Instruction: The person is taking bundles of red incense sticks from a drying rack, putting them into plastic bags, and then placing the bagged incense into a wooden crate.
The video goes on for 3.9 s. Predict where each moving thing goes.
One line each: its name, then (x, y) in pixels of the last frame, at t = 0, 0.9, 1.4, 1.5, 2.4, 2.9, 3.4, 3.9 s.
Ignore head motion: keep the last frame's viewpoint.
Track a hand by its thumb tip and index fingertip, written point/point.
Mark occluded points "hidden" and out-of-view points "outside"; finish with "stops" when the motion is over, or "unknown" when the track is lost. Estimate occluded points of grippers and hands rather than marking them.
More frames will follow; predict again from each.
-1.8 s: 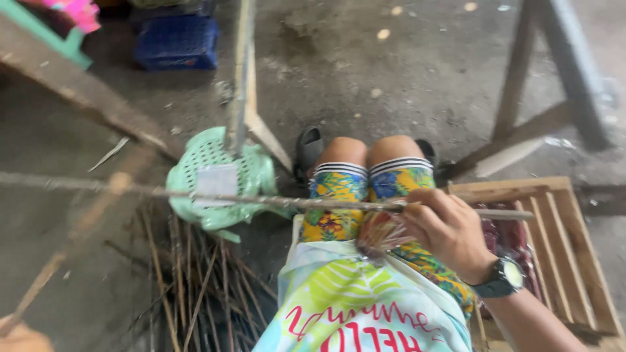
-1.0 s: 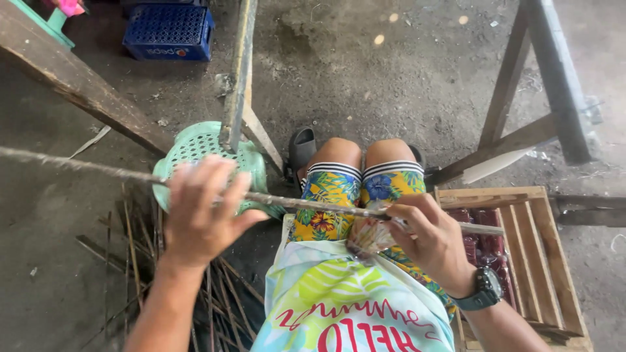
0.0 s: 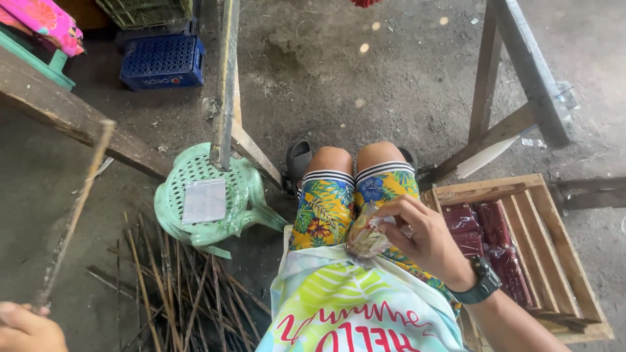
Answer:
bagged bundle of red sticks: (368, 238) (378, 229) (381, 232) (381, 234) (384, 237) (374, 229) (377, 227) (371, 219)
left hand: outside/(41, 313) (372, 245)/(358, 249) (374, 242)/(367, 231) (373, 238)/(362, 241) (346, 248)/(342, 251) (346, 196)/(339, 196) (366, 179)/(368, 170) (338, 169)/(336, 168)
right hand: (381, 225)/(375, 219) (385, 218)/(375, 215) (390, 218)/(376, 213) (387, 219)/(374, 215) (421, 221)/(420, 229) (368, 249)/(363, 235) (371, 229)/(369, 218) (372, 226)/(373, 218)

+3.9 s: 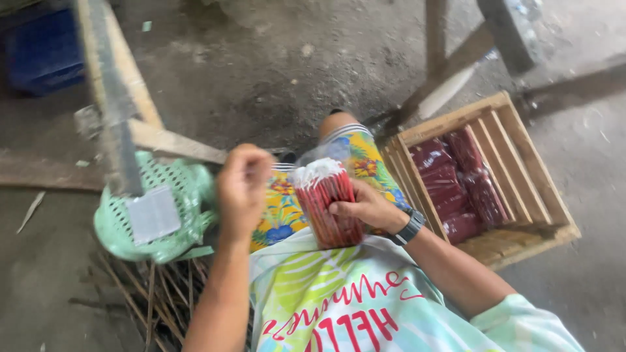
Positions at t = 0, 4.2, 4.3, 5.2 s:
long light-brown wooden rod: hidden outside outside (263, 7)
long dark wooden rod: hidden hidden outside (267, 1)
bundle of red sticks with white loops: hidden outside outside (324, 28)
left hand: (270, 162)/(270, 159) outside outside (267, 26)/outside
right hand: (330, 211)/(330, 200) (348, 141)/(343, 145) (346, 131)/(341, 136) (359, 163)/(353, 163)

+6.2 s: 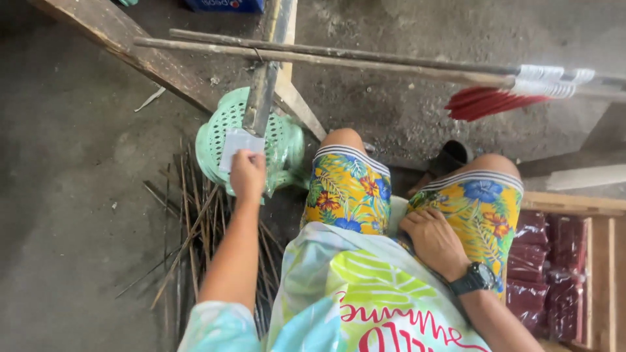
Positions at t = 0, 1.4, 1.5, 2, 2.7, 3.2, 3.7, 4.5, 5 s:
long light-brown wooden rod: (440, 73) (440, 73) (440, 73) (440, 73) (440, 73) (440, 73) (440, 73) (440, 73) (475, 73)
clear plastic bag: (242, 151) (270, 183) (332, 201) (427, 215) (396, 192) (456, 198) (441, 207) (445, 197) (445, 199)
left hand: (264, 156)/(256, 159) (276, 166)/(274, 177) (327, 190)/(326, 199) (396, 196)/(401, 201) (323, 143)/(328, 149) (465, 249)/(439, 228) (424, 196)/(414, 200) (487, 86)/(484, 90) (515, 103)/(510, 99)
right hand: (405, 231)/(403, 234) (392, 237)/(389, 217) (376, 245)/(383, 201) (441, 216)/(432, 219) (465, 217)/(464, 225) (447, 208)/(444, 218) (445, 211)/(452, 223) (447, 210)/(451, 211) (443, 212)/(449, 213)

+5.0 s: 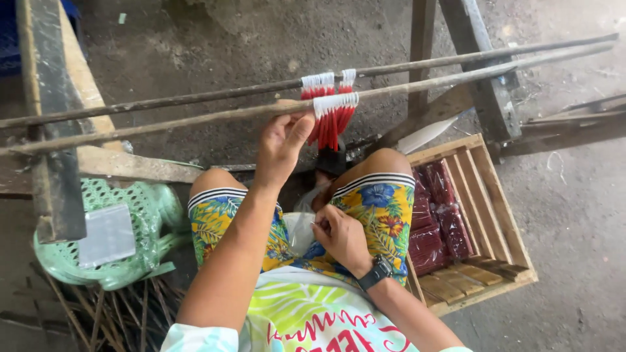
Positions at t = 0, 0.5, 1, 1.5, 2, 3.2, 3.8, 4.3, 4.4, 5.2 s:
long light-brown wooden rod: (269, 109) (276, 114) (246, 123) (242, 120) (247, 113) (241, 100) (232, 112) stops
bundle of red sticks with white loops: (331, 120) (330, 129) (296, 163) (311, 169) (304, 150) (299, 134) (294, 137) (304, 135) (303, 135) (295, 133)
clear plastic bag: (308, 215) (313, 217) (300, 220) (310, 211) (320, 202) (318, 187) (307, 192) (308, 183) (308, 180) (300, 180)
left hand: (313, 123)/(312, 117) (355, 126)/(353, 112) (312, 169)/(314, 161) (327, 168)/(333, 154) (320, 149)/(318, 135) (311, 121)/(305, 113) (306, 138)/(306, 127) (297, 163)/(301, 161) (294, 160)/(297, 158) (277, 157)/(282, 161)
right hand: (316, 224)/(320, 223) (317, 227)/(323, 227) (316, 211)/(318, 210) (318, 184)/(322, 183) (324, 183)/(325, 182) (323, 179)/(323, 179) (322, 168)/(321, 171) (322, 164)/(321, 165) (322, 164)/(322, 164) (321, 154)/(322, 150)

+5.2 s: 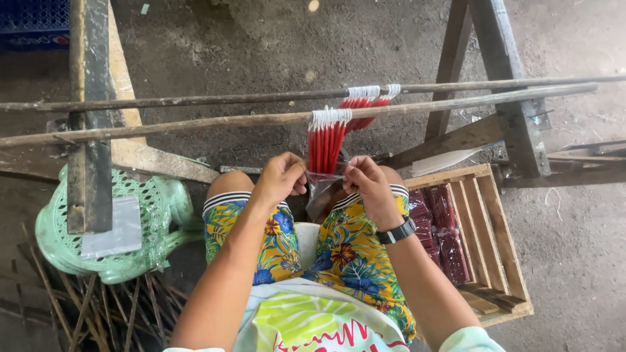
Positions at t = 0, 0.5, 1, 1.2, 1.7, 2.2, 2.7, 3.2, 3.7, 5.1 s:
long dark wooden rod: (296, 96) (296, 96) (296, 96) (296, 96) (296, 96) (296, 96) (275, 90) (304, 82) (293, 109) (276, 82)
bundle of red sticks with white loops: (326, 145) (323, 148) (329, 145) (331, 144) (335, 150) (339, 150) (339, 150) (368, 140) (366, 143) (371, 138)
bundle of red sticks with white loops: (363, 108) (363, 108) (363, 108) (363, 108) (363, 108) (366, 98) (307, 121) (345, 113) (322, 158) (322, 129)
clear plastic bag: (324, 193) (317, 198) (322, 193) (326, 189) (339, 197) (344, 190) (341, 189) (356, 182) (352, 186) hidden
left hand: (305, 167)/(308, 171) (308, 188)/(309, 196) (225, 278)/(264, 302) (245, 279)/(277, 293) (275, 175)/(282, 177) (386, 107)/(389, 87) (331, 105)/(324, 106) (367, 105)/(361, 105) (336, 164)/(345, 148) (343, 123)/(330, 110)
right hand: (347, 168)/(349, 164) (325, 192)/(319, 184) (333, 195)/(331, 175) (338, 189)/(334, 182) (350, 193)/(345, 187) (355, 191)/(349, 187) (353, 190)/(348, 186) (359, 185)/(357, 179) (358, 189)/(355, 185) (350, 196)/(346, 184)

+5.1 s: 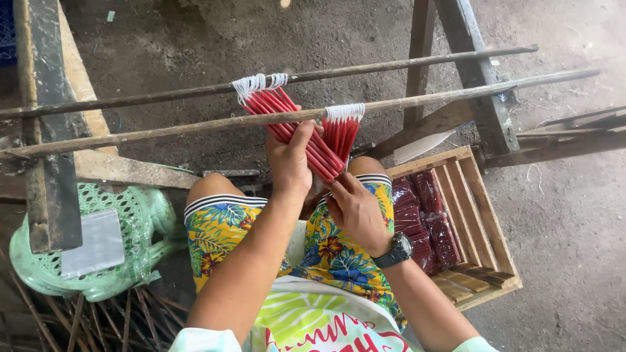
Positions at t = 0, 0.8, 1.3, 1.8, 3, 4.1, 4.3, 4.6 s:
long dark wooden rod: (240, 86) (238, 96) (233, 96) (230, 101) (247, 113) stops
bundle of red sticks with white loops: (291, 129) (292, 133) (292, 132) (288, 134) (304, 137) (314, 142) stops
left hand: (311, 122)/(298, 110) (308, 122)/(287, 115) (306, 123)/(280, 112) (304, 124)/(271, 112) (325, 139)/(311, 132) (295, 136)/(307, 141) (315, 152)/(314, 158) (312, 149)/(310, 159)
right hand: (325, 195)/(321, 183) (329, 202)/(318, 190) (332, 207)/(315, 193) (336, 202)/(323, 194) (328, 180)/(323, 176) (325, 174)/(322, 172) stops

